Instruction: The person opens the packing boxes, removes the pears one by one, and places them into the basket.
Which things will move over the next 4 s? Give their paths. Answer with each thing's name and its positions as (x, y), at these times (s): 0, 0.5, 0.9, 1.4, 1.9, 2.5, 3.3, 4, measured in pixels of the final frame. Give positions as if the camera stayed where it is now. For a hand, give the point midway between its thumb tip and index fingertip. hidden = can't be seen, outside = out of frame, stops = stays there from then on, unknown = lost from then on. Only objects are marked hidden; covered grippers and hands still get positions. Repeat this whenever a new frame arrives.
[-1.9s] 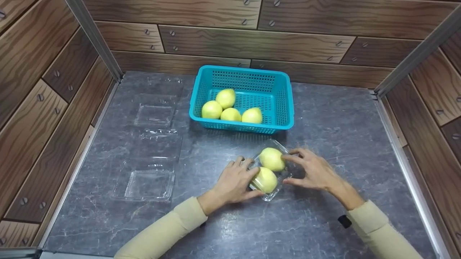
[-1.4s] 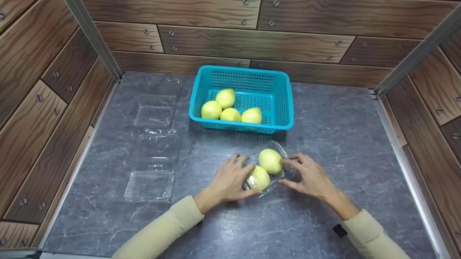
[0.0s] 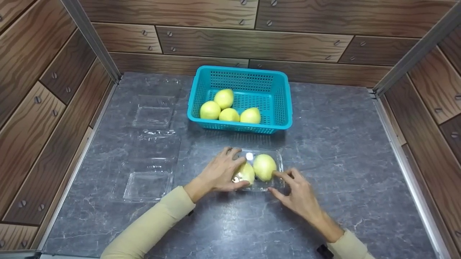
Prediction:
clear plastic clamshell box: (255, 170) (252, 169) (250, 169) (249, 169) (247, 168) (247, 167) (244, 165) (244, 165)
yellow-green pear: (264, 167) (262, 168) (259, 169) (258, 170) (257, 171) (257, 170) (254, 168) (254, 167)
yellow-green pear: (244, 173) (240, 170) (238, 167) (237, 166) (235, 164) (235, 162) (232, 159) (232, 158)
left hand: (254, 174) (252, 169) (252, 167) (252, 165) (250, 172) (249, 175) (242, 167) (216, 163)
right hand: (277, 183) (271, 187) (267, 189) (264, 190) (270, 189) (268, 188) (266, 185) (274, 180)

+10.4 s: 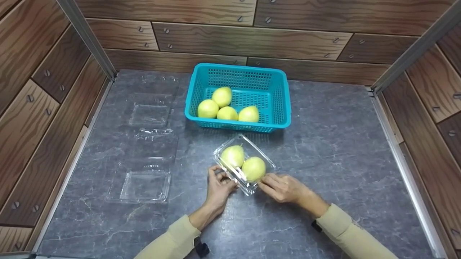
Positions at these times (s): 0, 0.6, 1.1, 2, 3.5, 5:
clear plastic clamshell box: (244, 164) (244, 165) (245, 162) (244, 166) (262, 166) (266, 165)
yellow-green pear: (254, 169) (254, 169) (252, 172) (249, 177) (250, 181) (250, 181)
right hand: (265, 186) (265, 185) (275, 176) (278, 180) (301, 186) (321, 168)

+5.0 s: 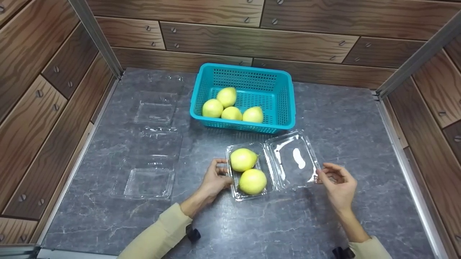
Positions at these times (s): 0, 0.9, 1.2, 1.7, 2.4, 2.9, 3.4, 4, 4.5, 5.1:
left hand: (237, 175) (237, 175) (237, 174) (237, 175) (238, 170) (237, 167) (237, 164) (240, 160) (251, 166) (260, 181)
right hand: (324, 170) (317, 154) (314, 155) (315, 159) (313, 167) (310, 171) stops

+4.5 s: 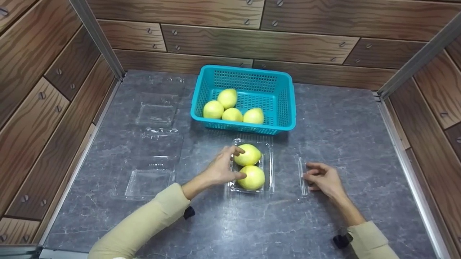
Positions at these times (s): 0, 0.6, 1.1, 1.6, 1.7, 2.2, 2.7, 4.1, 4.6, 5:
yellow-green pear: (251, 178) (253, 178) (256, 178) (257, 179) (258, 179) (257, 180) (257, 179) (259, 117) (253, 103) (249, 100)
left hand: (251, 167) (261, 182) (261, 184) (265, 185) (265, 185) (266, 187) (263, 186) (267, 125) (263, 112) (259, 107)

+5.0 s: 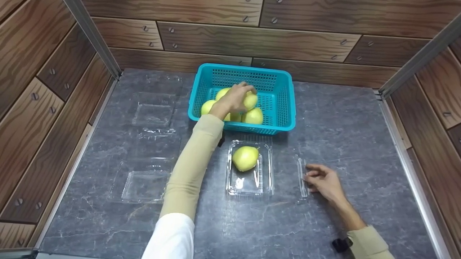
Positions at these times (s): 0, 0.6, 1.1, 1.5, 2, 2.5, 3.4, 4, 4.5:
left hand: (258, 106) (255, 107) (255, 108) (260, 103) (273, 115) (277, 145) (260, 169) (259, 173) (259, 175)

